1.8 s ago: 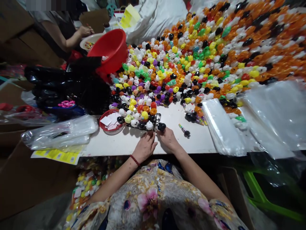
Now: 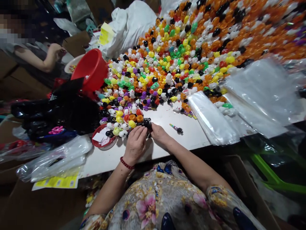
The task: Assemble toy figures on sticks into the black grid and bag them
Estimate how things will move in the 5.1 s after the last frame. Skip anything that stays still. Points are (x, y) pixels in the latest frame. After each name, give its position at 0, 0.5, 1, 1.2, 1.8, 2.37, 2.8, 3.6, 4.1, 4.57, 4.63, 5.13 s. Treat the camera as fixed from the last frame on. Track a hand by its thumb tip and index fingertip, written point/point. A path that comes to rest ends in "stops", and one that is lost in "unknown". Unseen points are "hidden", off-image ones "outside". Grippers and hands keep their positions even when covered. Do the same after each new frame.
white toy figure on a stick: (177, 107) (177, 107) (177, 107) (177, 106) (150, 119) (153, 116) (150, 118) hidden hidden hidden hidden hidden
orange toy figure on a stick: hidden hidden hidden hidden (186, 106) (186, 106) (186, 106) (187, 106) (161, 106) (148, 111) (148, 111) hidden
left hand: (143, 136)/(149, 127) (152, 131)/(154, 122) (151, 129)/(151, 122) (149, 130)/(150, 123) (149, 129)/(151, 122) (148, 130)/(150, 121) (148, 130)/(150, 121) (153, 126)/(153, 119) (151, 123)/(151, 116) (150, 124)/(150, 116) (150, 125)/(150, 116) (150, 117)/(151, 112)

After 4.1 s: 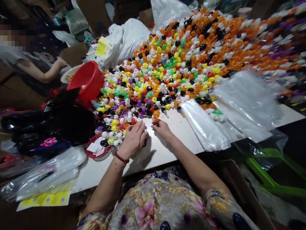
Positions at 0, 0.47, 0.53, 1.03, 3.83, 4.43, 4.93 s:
black grid holding toy figures: (123, 135) (123, 135) (123, 135) (123, 135) hidden (138, 150) (136, 151)
orange toy figure on a stick: (156, 115) (144, 119) (143, 119) hidden hidden (154, 147) (152, 149)
left hand: (146, 132)/(146, 125) (145, 133)/(145, 125) (145, 133)/(145, 125) (145, 126)/(146, 120) unknown
right hand: (152, 125)/(152, 124) (145, 127)/(142, 127) (145, 126)/(142, 126) (144, 127)/(142, 127) (165, 145)/(164, 137) (159, 131)/(155, 130) (144, 136)/(144, 135)

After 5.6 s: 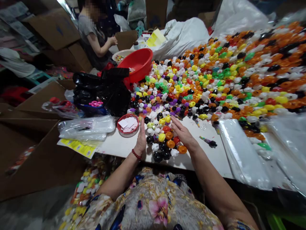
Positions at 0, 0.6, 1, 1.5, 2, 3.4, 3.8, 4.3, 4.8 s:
small white paper label: hidden hidden hidden hidden hidden (160, 131) (164, 133) (163, 132) (168, 134)
right hand: (171, 124)/(168, 117) (179, 121)/(174, 116) (188, 142)/(185, 139) (180, 121)/(172, 122) (176, 124)/(169, 122) (197, 151)/(191, 149) (200, 154)/(195, 150) (167, 128)/(166, 129) (166, 137)/(163, 136)

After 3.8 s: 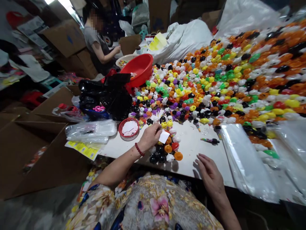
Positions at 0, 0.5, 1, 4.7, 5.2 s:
left hand: (160, 130)/(162, 130) (158, 128)/(157, 127) (125, 123)/(127, 124) unknown
right hand: (198, 160)/(194, 155) (165, 133)/(164, 134) (164, 142)/(161, 141) (244, 168)/(238, 164) (272, 161)/(262, 158)

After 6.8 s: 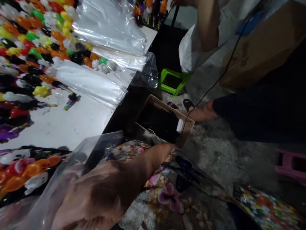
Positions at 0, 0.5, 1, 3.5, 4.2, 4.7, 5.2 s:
clear plastic bag: (62, 185) (52, 194) (38, 185) outside outside outside outside
right hand: (69, 229)/(59, 229) (75, 186)/(72, 176) (72, 191)/(72, 164) unknown

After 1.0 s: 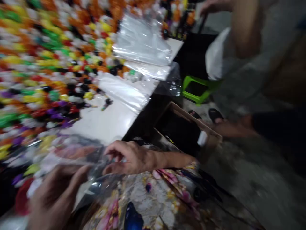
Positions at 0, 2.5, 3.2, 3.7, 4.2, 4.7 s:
clear plastic bag: (81, 166) (14, 204) (47, 147) (49, 149) (46, 128) (58, 127)
right hand: (101, 178)/(103, 156) outside (29, 86)/(37, 77) (30, 86)/(42, 79) (48, 89)/(66, 84) (41, 83)/(57, 81)

